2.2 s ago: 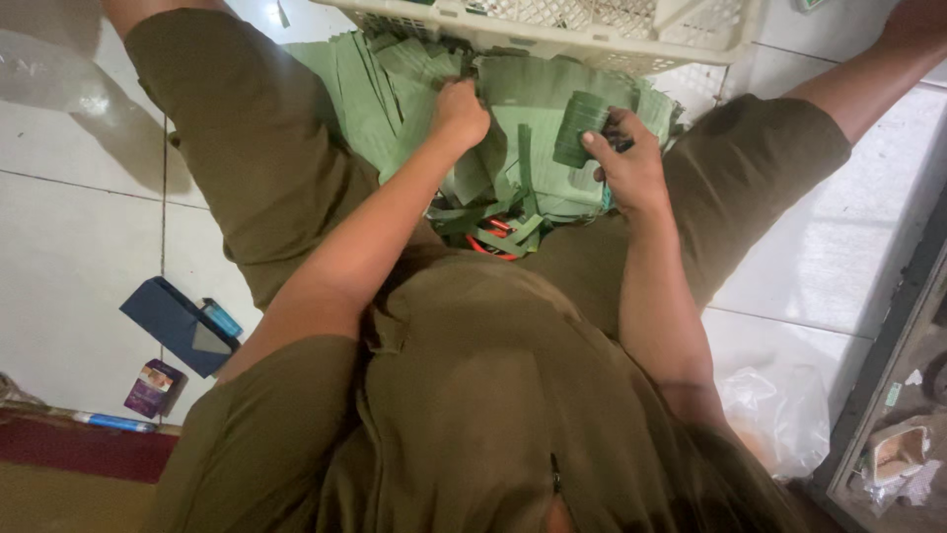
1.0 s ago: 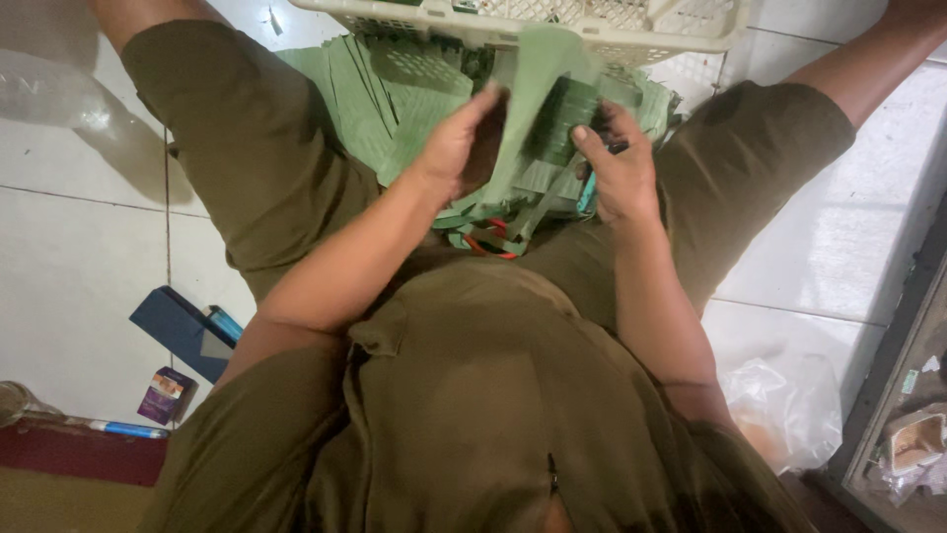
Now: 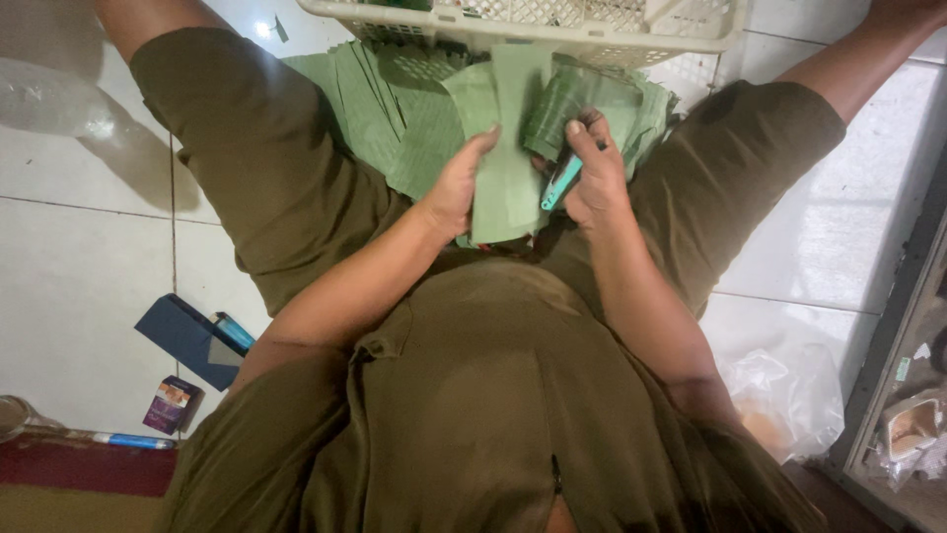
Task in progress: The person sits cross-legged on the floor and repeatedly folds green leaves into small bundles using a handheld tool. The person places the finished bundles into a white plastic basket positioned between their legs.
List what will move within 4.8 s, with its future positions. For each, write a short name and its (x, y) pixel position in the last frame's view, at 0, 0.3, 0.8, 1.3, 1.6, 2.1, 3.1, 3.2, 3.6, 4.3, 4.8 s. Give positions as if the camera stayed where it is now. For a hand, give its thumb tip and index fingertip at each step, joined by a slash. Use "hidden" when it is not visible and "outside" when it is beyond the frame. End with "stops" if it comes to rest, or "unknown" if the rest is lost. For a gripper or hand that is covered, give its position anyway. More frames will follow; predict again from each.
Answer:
teal and black stapler: (562, 181) (589, 183) (569, 163) (566, 173) (563, 184) (541, 181) (540, 216) (538, 217) (537, 184) (547, 190) (565, 194)
small folded leaf packet: (558, 114) (581, 116) hidden hidden hidden hidden hidden hidden hidden hidden hidden
banana leaf wrapper sheet: (500, 148) (499, 129) (525, 149) (505, 162) (504, 151) (514, 146) (495, 211) (495, 219) (493, 225) (494, 239) (493, 211)
left hand: (497, 125)/(539, 142) (487, 125)/(520, 134) (507, 148)/(512, 119) (509, 175)/(511, 150) (507, 170)/(505, 143) (516, 164)/(489, 101) (481, 149)/(492, 144) (484, 164)/(490, 153) (484, 170)/(493, 156) (503, 193)/(495, 185) (492, 148)/(520, 171)
right hand: (572, 123)/(574, 110) (595, 128)/(607, 110) (538, 160)/(546, 141) (543, 169)/(543, 147) (544, 171)/(544, 136) (513, 187)/(541, 132) (514, 153)/(511, 146) (514, 160)/(519, 156) (504, 183)/(512, 169) (521, 180)/(522, 170) (545, 156)/(547, 156)

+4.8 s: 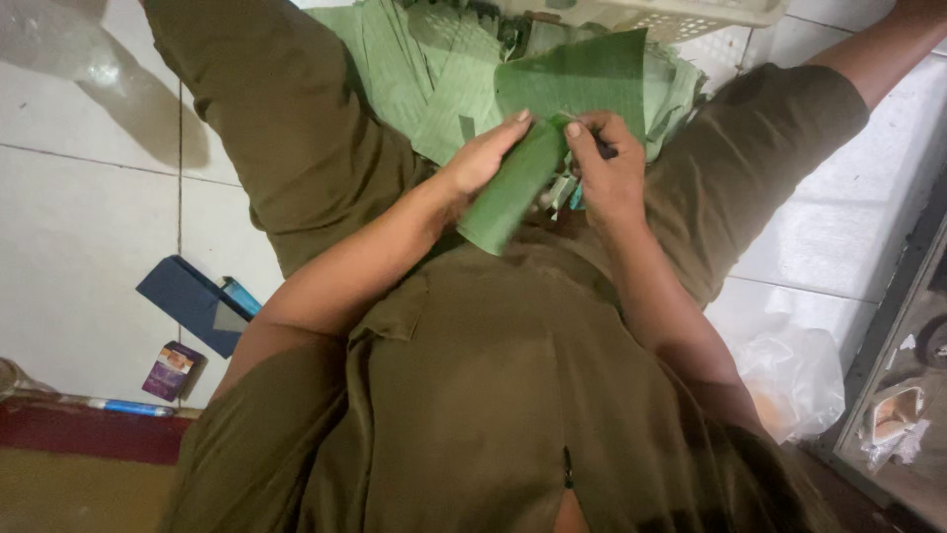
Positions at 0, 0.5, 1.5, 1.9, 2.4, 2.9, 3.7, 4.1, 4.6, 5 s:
teal and black stapler: (589, 170) (555, 201) (554, 198) (587, 191) (583, 184) (562, 194) (562, 200) (549, 212) (523, 197) (513, 196)
banana leaf wrapper sheet: (513, 185) (489, 215) (476, 220) (514, 120) (526, 194) (511, 221) (514, 225) (502, 199) (481, 213) (478, 217)
left hand: (520, 119)/(545, 145) (521, 148)/(525, 165) (513, 172)/(511, 180) (507, 146)/(521, 93) (526, 178)/(529, 145) (507, 188)/(514, 178) (516, 191)/(506, 186) (495, 148)/(513, 162) (497, 168)/(497, 170) (498, 183)/(494, 181)
right hand: (573, 130)/(573, 131) (535, 209)/(554, 157) (527, 206)/(536, 164) (564, 186)/(576, 146) (556, 163)/(562, 145) (539, 183)/(537, 167) (536, 189)/(538, 179) (542, 174)/(539, 163) (498, 218)/(515, 163) (498, 210)/(521, 191)

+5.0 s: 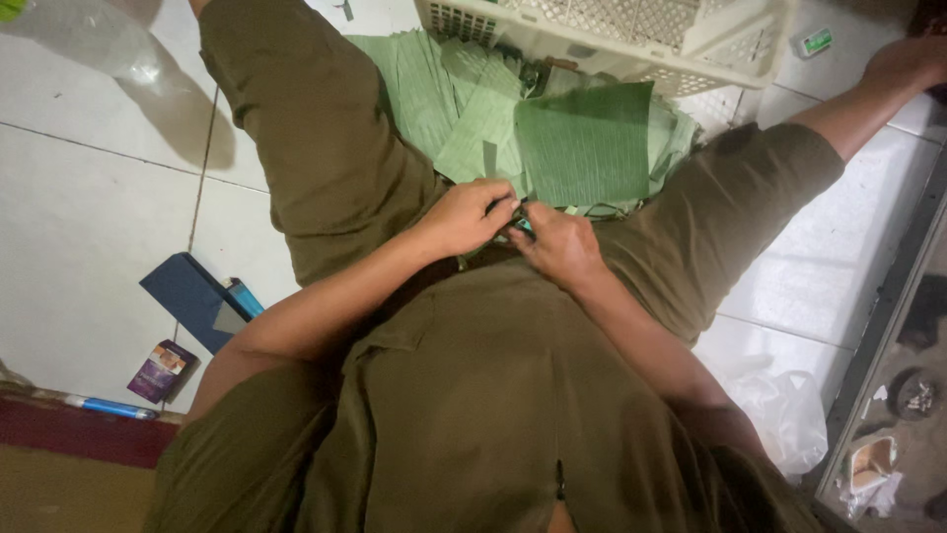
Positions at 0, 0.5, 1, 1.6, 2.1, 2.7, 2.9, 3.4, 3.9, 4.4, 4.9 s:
teal and black stapler: (522, 221) (538, 223) (559, 201) (567, 161) (560, 162) (558, 156) (566, 168) (575, 6) (589, 1) outside (577, 131)
narrow pale leaf strip: (476, 130) (476, 130) (476, 130) (480, 119) (496, 106) (527, 119) (536, 128) (498, 160) (501, 164) (502, 146) (528, 141)
small folded leaf packet: hidden hidden hidden hidden hidden hidden hidden hidden hidden (573, 8) (529, 143)
left hand: (512, 205)/(507, 203) (408, 67)/(398, 65) outside (460, 112)/(446, 99) (489, 115)/(481, 95) (530, 142)/(513, 141) (525, 134)/(529, 121) (494, 151)/(502, 144) (506, 157)/(516, 152) (485, 124)/(503, 125) (516, 119)/(523, 117)
right hand: (508, 233)/(531, 216) (520, 226)/(534, 204) (542, 200)/(554, 185) (546, 153)/(555, 157) (540, 154)/(538, 149) (547, 155)/(555, 142) (562, 177)/(564, 171) (566, 18)/(563, 9) (550, 94)/(554, 80) (583, 16)/outside (551, 133)/(556, 113)

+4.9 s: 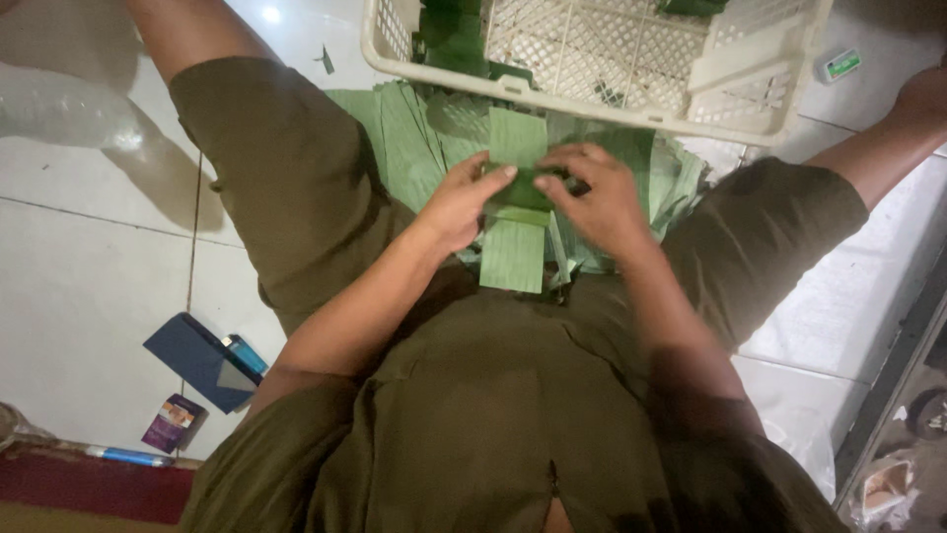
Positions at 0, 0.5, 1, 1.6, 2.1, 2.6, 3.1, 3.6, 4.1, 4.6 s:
teal and black stapler: (571, 182) (589, 226) (567, 242) (546, 258) (684, 247) (679, 243) (634, 253) (582, 265) (585, 242) (568, 243)
banana leaf wrapper sheet: (610, 163) (610, 163) (610, 163) (610, 163) (592, 188) (578, 182) (567, 214) (564, 239) (536, 237) (539, 248)
narrow pale leaf strip: (516, 207) (539, 186) (528, 202) (518, 273) (686, 195) (683, 186) (604, 210) hidden hidden hidden
small folded leaf packet: (522, 192) (539, 202) (521, 214) (513, 265) (684, 193) (680, 184) (601, 206) hidden hidden hidden
left hand: (507, 168)/(516, 159) (507, 179)/(528, 179) (514, 191)/(529, 191) (515, 260)/(509, 255) (604, 181)/(622, 159) (609, 188)/(612, 175) (533, 186)/(549, 173) (552, 236)/(553, 201) (533, 217)/(532, 200) (530, 217)/(535, 190)
right hand: (544, 185)/(549, 163) (564, 209)/(582, 208) (528, 250)/(529, 228) (526, 272)/(527, 244) (700, 203)/(703, 170) (697, 194)/(703, 161) (622, 214)/(627, 191) (560, 223)/(563, 192) (563, 237)/(561, 205) (542, 241)/(561, 201)

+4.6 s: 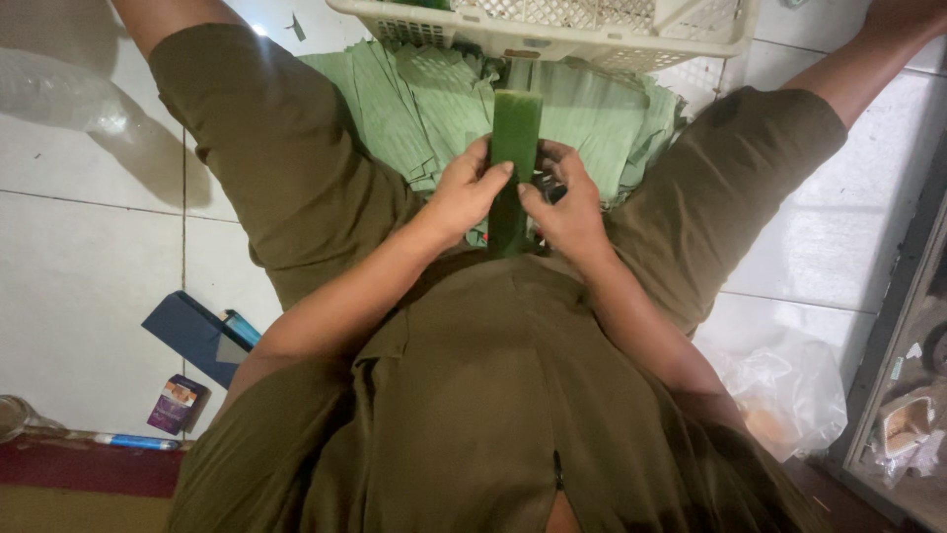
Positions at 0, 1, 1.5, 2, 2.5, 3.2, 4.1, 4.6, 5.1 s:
teal and black stapler: (549, 185) (543, 217) (542, 179) (546, 178) (543, 232) (532, 219) (592, 193) (574, 215) (555, 237)
banana leaf wrapper sheet: (512, 170) (495, 221) (496, 222) (496, 226) (486, 211) (460, 254) (492, 172) (513, 219) (500, 246)
left hand: (510, 165)/(514, 141) (491, 165)/(498, 157) (495, 167)/(481, 148) (507, 170)/(500, 164) (495, 149)/(514, 169) (515, 200)/(511, 197) (443, 110)/(509, 116) (521, 214)/(519, 167) (494, 211)/(497, 199)
right hand: (523, 185)/(538, 143) (524, 158)/(523, 153) (512, 170)/(515, 165) (522, 170)/(521, 163) (554, 179)/(536, 176) (513, 237)/(531, 195) (566, 191)/(579, 150) (551, 198)/(552, 183) (530, 197)/(527, 188)

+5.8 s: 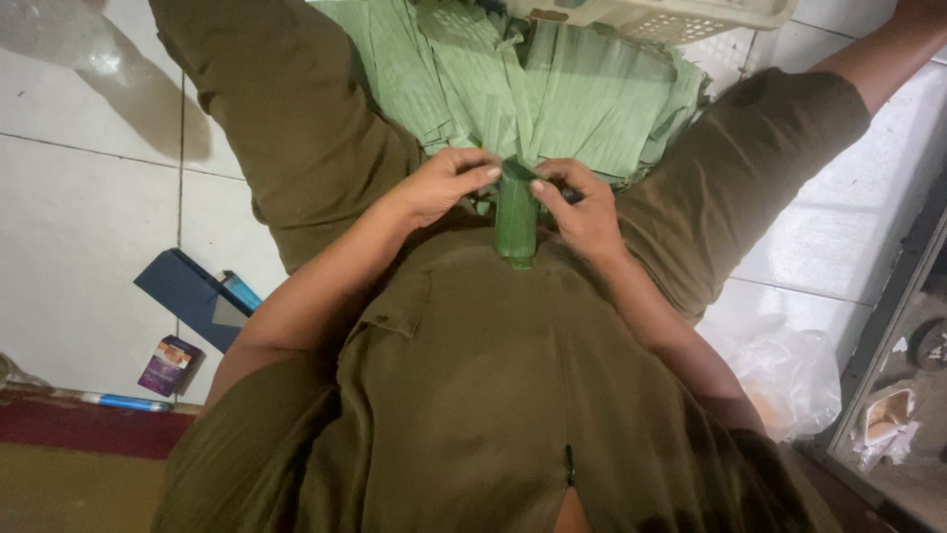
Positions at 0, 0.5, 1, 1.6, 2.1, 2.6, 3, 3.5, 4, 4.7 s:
teal and black stapler: (568, 194) (564, 198) (571, 186) (549, 227) (540, 198) (526, 203) (563, 183) (566, 174) (605, 142) (566, 119)
banana leaf wrapper sheet: (516, 213) (517, 219) (519, 217) (504, 199) (495, 211) (482, 223) (422, 126) hidden hidden hidden
left hand: (495, 171)/(507, 169) (512, 175)/(516, 167) (526, 164)/(524, 166) (512, 146)/(519, 159) (518, 169)/(516, 168) (514, 186)/(508, 185) (428, 93)/(432, 87) outside unknown
right hand: (537, 186)/(541, 176) (539, 190)/(542, 177) (545, 172)/(549, 170) (539, 193)/(541, 167) (510, 214)/(533, 166) (510, 217)/(533, 195) (542, 189)/(553, 171) (546, 176)/(560, 158) (596, 139)/(597, 121) (544, 108)/(545, 108)

